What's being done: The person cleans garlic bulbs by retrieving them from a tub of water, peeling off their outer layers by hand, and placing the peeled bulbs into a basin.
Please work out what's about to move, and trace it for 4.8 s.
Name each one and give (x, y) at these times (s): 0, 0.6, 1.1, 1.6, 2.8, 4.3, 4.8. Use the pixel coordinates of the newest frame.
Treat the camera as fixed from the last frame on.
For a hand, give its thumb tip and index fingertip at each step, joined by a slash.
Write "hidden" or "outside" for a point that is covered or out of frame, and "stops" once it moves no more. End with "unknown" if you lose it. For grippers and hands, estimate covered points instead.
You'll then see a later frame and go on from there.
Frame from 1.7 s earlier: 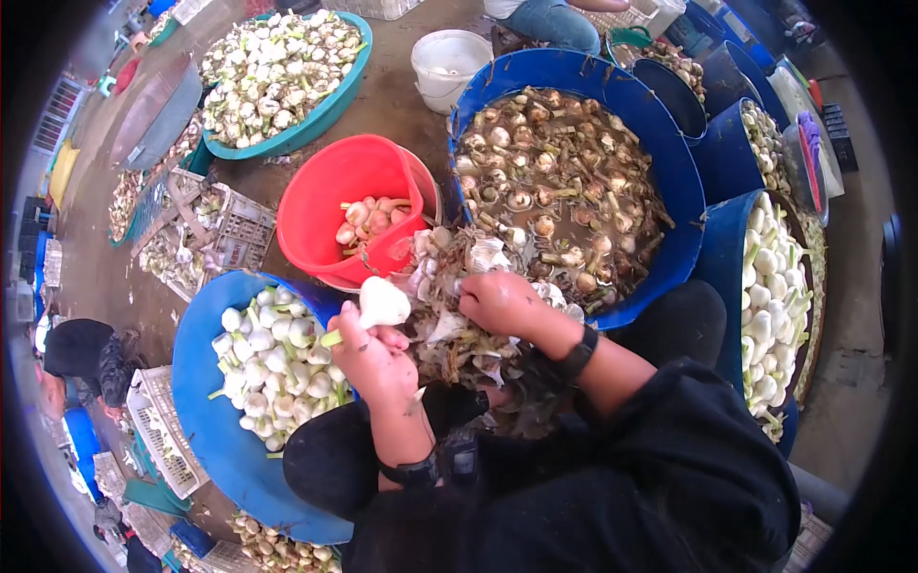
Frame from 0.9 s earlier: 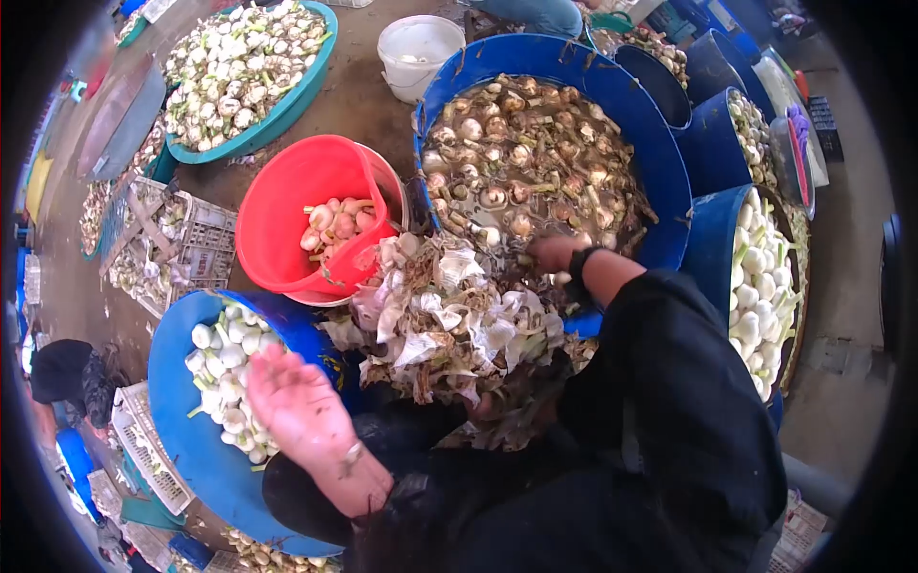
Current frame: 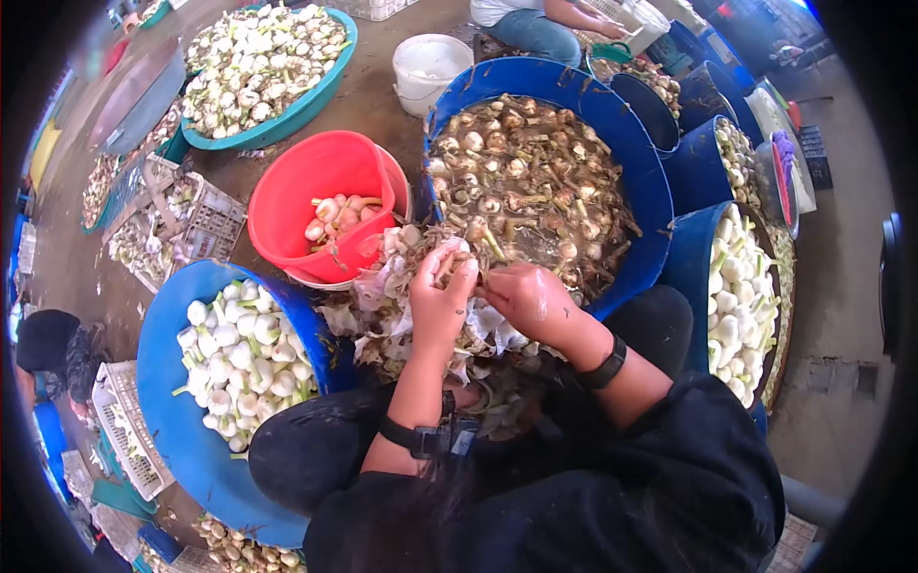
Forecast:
garlic bulb with green stem: (456, 266) (459, 299) (450, 305) (391, 290) (400, 303) (361, 327) hidden
left hand: (466, 259)/(455, 244) (463, 283)/(459, 272) (470, 305)/(449, 280) (362, 292)/(380, 282) (396, 296)/(374, 296) (311, 312)/(339, 315) (240, 365)/(261, 337)
right hand: (487, 293)/(499, 292) (486, 313)/(492, 314) (473, 306)/(484, 309) (472, 354)/(460, 341) (434, 301)/(441, 308) (426, 341)/(429, 320) (483, 233)/(477, 223)

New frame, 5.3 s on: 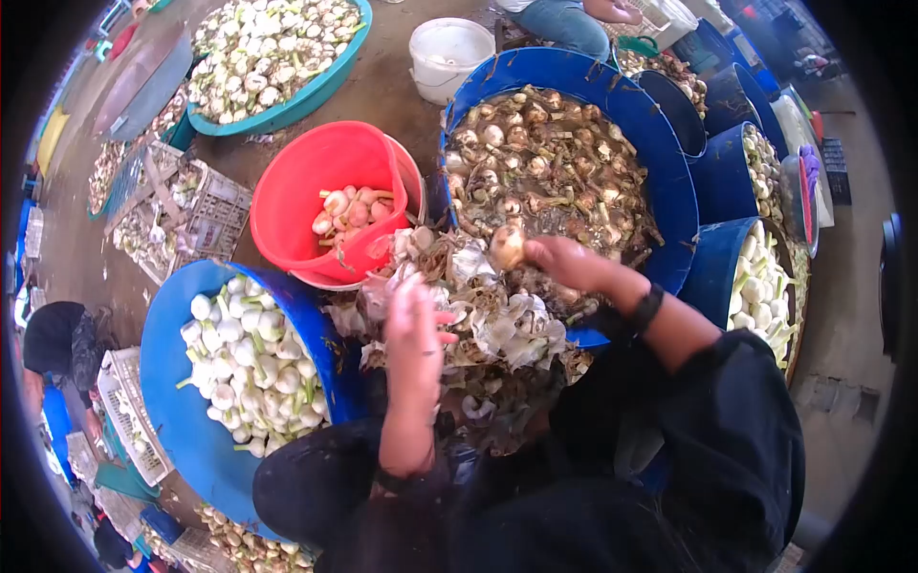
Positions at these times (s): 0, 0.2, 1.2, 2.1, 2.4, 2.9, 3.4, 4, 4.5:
garlic bulb with green stem: (508, 246) (428, 317) (429, 307) hidden hidden hidden hidden hidden hidden
garlic bulb with green stem: hidden hidden hidden hidden (495, 230) (435, 319) (457, 324) (446, 310) (435, 329)
left hand: (416, 285)/(419, 276) (436, 296)/(431, 291) (422, 315)/(413, 295) (300, 329)/(322, 317) (381, 276)/(389, 270) (421, 302)/(438, 303) (469, 329)/(451, 289) (443, 317)/(444, 302) (425, 312)/(421, 298)
right hand: (524, 256)/(526, 267) (459, 344)/(470, 336) (489, 295)/(467, 292) (508, 221)/(515, 217) (502, 222)/(507, 237) (445, 309)/(443, 328) (465, 300)/(462, 308) (476, 295)/(470, 291) (453, 320)/(447, 308)

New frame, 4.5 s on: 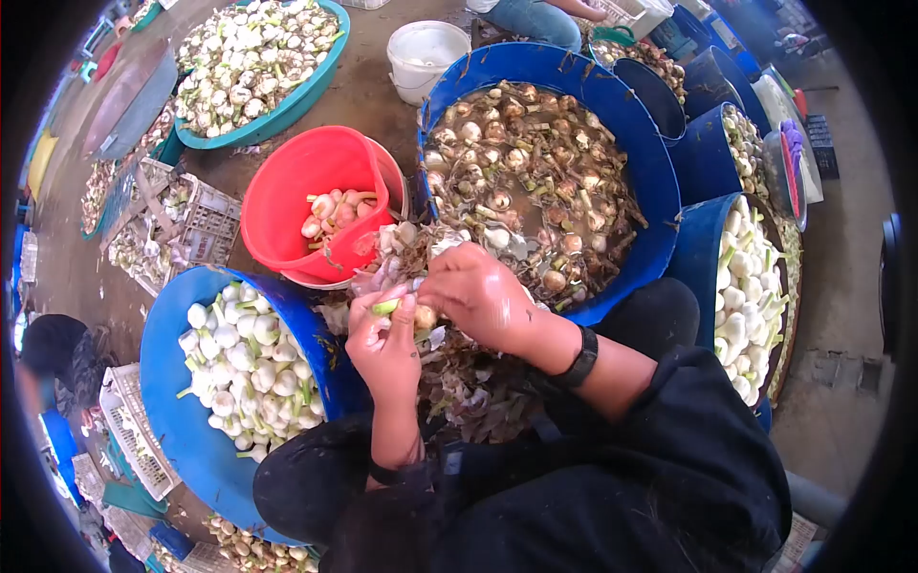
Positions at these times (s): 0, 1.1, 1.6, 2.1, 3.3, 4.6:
garlic bulb with green stem: (416, 311) (394, 308) (392, 312) (394, 315) (411, 307) hidden
left hand: (406, 294)/(401, 282) (362, 293)/(361, 314) (355, 299)/(359, 313) (348, 303)/(355, 319) (389, 293)/(374, 297) (427, 286)/(434, 276)
right hand: (433, 301)/(425, 289) (428, 310)/(450, 313) (414, 305)/(405, 306) (423, 261)/(404, 285) (473, 249)/(467, 240) (445, 290)/(460, 307)

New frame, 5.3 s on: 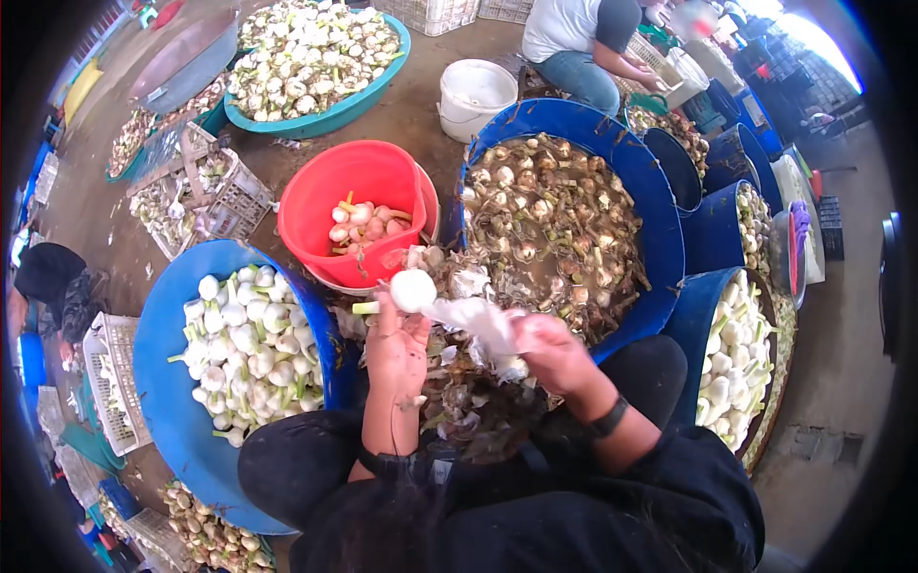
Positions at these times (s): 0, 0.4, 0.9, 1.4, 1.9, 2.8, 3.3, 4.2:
red plastic bucket: (353, 212) (353, 212) (361, 208) (363, 153) (352, 167) (358, 158) stops
dirty off-white bucket: (373, 232) (373, 232) (358, 244) (388, 191) (385, 203) (373, 206) stops
left hand: (388, 291)/(396, 285) (257, 347)/(301, 324) (318, 263)/(339, 265) (289, 158)/(299, 168) (380, 249)/(364, 222) (443, 284)/(417, 271) (428, 301)/(418, 296) (456, 337)/(432, 298)
right hand: (526, 341)/(507, 333) (472, 363)/(466, 334) (414, 335)/(404, 294) (413, 331)/(408, 297) (512, 213)/(513, 212) (524, 281)/(520, 279) (436, 334)/(437, 330) (464, 301)/(455, 294)

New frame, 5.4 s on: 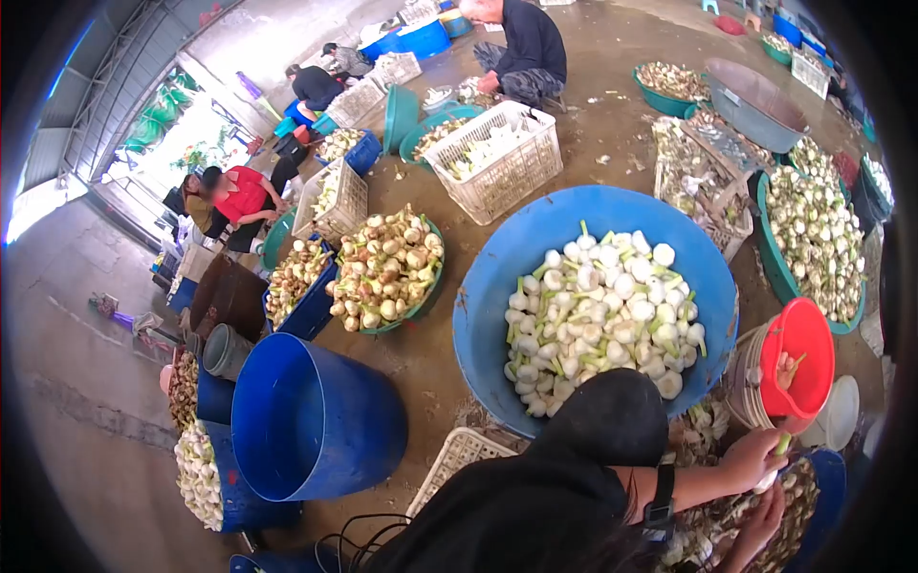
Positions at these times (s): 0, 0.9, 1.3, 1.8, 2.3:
garlic bulb with green stem: (765, 474) (753, 502) (757, 472) (779, 443) (786, 464)
left hand: (782, 453)/(777, 441) (779, 489)/(777, 483) (780, 441)/(776, 444) (787, 419)/(781, 418) (785, 478)/(787, 470)
right hand: (767, 491)/(773, 481) (764, 502)/(764, 492) (745, 501)/(741, 508) (779, 463)/(771, 470) (779, 487)/(770, 487)

